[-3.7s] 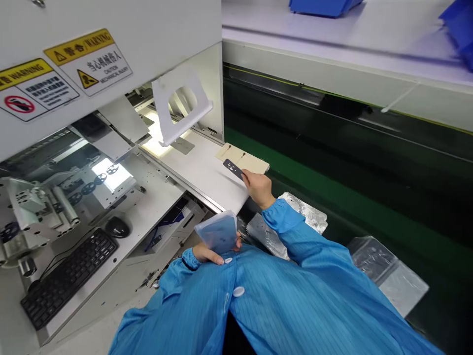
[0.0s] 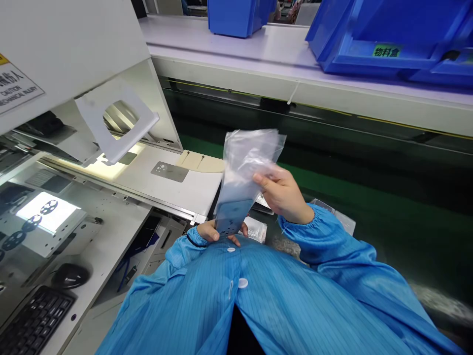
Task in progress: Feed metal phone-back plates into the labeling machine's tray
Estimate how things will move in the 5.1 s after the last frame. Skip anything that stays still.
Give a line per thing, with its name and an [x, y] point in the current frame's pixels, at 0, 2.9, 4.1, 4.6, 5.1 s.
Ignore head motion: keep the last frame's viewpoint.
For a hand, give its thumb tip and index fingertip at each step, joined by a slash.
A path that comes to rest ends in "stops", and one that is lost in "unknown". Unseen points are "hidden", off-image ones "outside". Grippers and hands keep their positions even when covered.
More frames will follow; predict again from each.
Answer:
stack of phone-back plates: [233, 209] [290, 239] [262, 221] [257, 194] [262, 195]
left hand: [218, 239]/[247, 218] [302, 260]/[307, 251] [255, 215]/[262, 216] [230, 226]/[236, 216] [224, 230]/[229, 220]

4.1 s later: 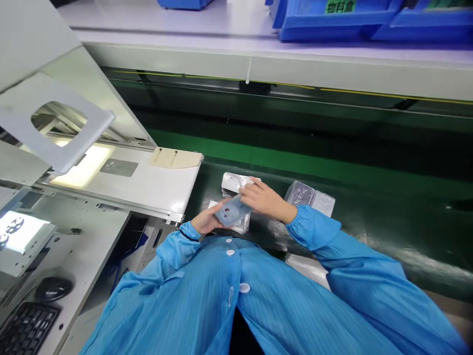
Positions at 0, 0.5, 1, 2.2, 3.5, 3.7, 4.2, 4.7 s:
stack of phone-back plates: [234, 210] [234, 183] stops
metal phone-back plate: hidden hidden [226, 181] [117, 172] [124, 168] stops
stack of phone-back plates: [235, 224] [235, 224] [235, 224] [235, 224] [235, 224] [235, 224] [227, 217] [226, 217]
clear plastic sleeve: [235, 224] [235, 224] [235, 224] [235, 224] [235, 224] [235, 224] [227, 217] [226, 217]
left hand: [222, 206]/[231, 206] [199, 219]/[206, 209] [192, 224]/[199, 213] [142, 235]/[153, 223] [155, 232]/[166, 221] [170, 230]/[180, 220] [189, 230]/[198, 220] [194, 231]/[202, 220]
right hand: [245, 205]/[242, 201] [242, 193]/[241, 181] [242, 190]/[238, 186] [145, 196]/[147, 181] [221, 207]/[221, 200] [228, 224]/[228, 207] [229, 227]/[231, 210] [230, 226]/[232, 209]

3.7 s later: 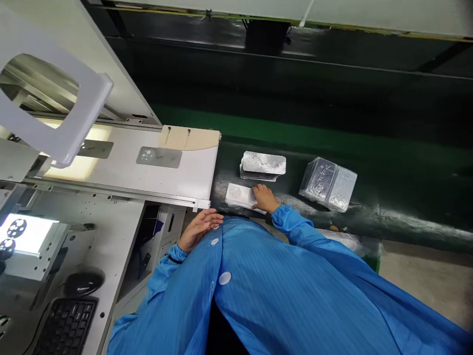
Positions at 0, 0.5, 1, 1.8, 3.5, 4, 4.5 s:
clear plastic sleeve: [245, 197] [243, 198] [242, 198] [242, 197] [255, 202] [258, 191] [263, 194]
left hand: [209, 222]/[215, 210] [230, 221]/[234, 208] [236, 221]/[238, 208] [239, 223]/[241, 209] [261, 195]/[270, 193] [262, 227]/[281, 204] [266, 211]/[277, 196]
right hand: [253, 207]/[251, 189] [253, 209]/[254, 192] [254, 208]/[255, 192] [256, 208]/[254, 193] [286, 197]/[271, 188] [292, 172]/[288, 179] [327, 191]/[319, 196]

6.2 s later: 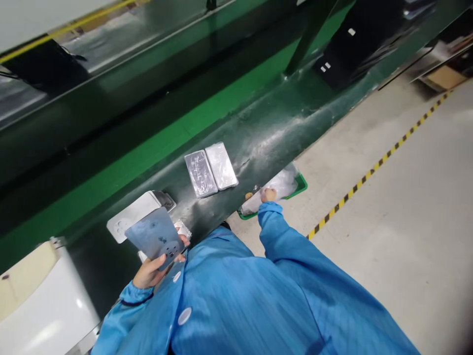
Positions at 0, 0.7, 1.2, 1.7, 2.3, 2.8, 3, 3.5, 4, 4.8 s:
stack of phone-back plates: [155, 238] [175, 229] [160, 241] [94, 346] outside outside outside outside outside outside
left hand: [165, 252]/[176, 228] [185, 243]/[194, 238] [164, 261]/[179, 235] [81, 340]/[113, 322] outside outside outside outside outside outside

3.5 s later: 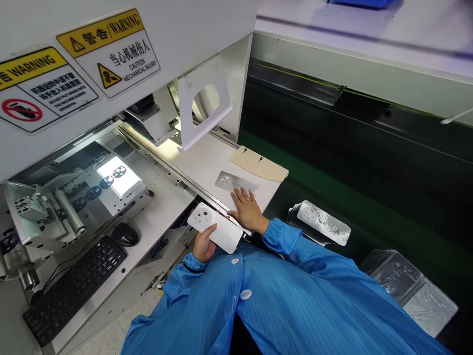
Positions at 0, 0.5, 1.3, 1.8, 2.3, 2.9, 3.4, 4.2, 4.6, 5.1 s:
stack of phone-back plates: [215, 228] [214, 226] [213, 226] [236, 233] [256, 249] [264, 260] [263, 264] [253, 254] [248, 251] [245, 251]
metal phone-back plate: [236, 184] [230, 170] [232, 176] stops
metal phone-back plate: hidden hidden hidden [245, 230] [276, 241] [284, 255] [282, 258] [276, 219] [260, 198] [259, 195]
left hand: [218, 222]/[219, 210] [215, 222]/[217, 209] [215, 227]/[217, 212] [244, 234]/[240, 214] [269, 252]/[265, 227] [278, 258]/[271, 235] [279, 263]/[270, 237] [263, 253]/[258, 231] [258, 252]/[252, 228] [255, 252]/[250, 229]
right hand: [228, 209]/[230, 193] [216, 191]/[225, 178] [221, 206]/[221, 194] [247, 232]/[247, 221] [279, 236]/[275, 225] [285, 245]/[279, 230] [276, 261]/[271, 234] [271, 225]/[270, 209] [260, 206]/[258, 192] [259, 205]/[258, 189]

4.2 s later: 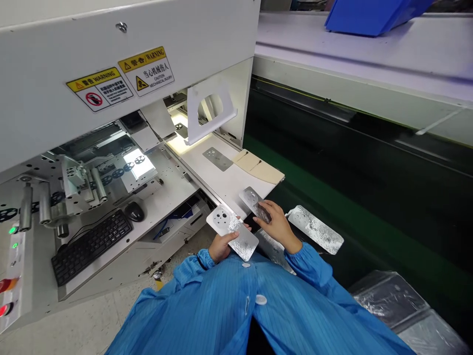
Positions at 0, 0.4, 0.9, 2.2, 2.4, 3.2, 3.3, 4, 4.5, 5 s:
stack of phone-back plates: [232, 233] [228, 230] [226, 229] [224, 229] [224, 228] [227, 220] [231, 222] [243, 234] stops
metal phone-back plate: [255, 205] [248, 189] [247, 186] [243, 178] [243, 176] [247, 176] stops
metal phone-back plate: hidden hidden hidden hidden hidden hidden hidden [250, 228] [262, 230] [260, 230]
left hand: [240, 231]/[241, 216] [235, 229]/[237, 213] [233, 229]/[235, 214] [231, 229]/[232, 213] [231, 228]/[232, 213] [235, 222]/[235, 209] [239, 225]/[239, 210] [247, 238]/[256, 222] [255, 233]/[258, 226] [257, 238]/[256, 224]
right hand: [255, 216]/[257, 203] [250, 200]/[251, 188] [249, 199]/[251, 186] [234, 201]/[241, 188] [233, 200]/[240, 187] [231, 243]/[235, 220] [233, 245]/[237, 221] [256, 234]/[257, 225] [268, 234]/[273, 239] [267, 233]/[271, 221]

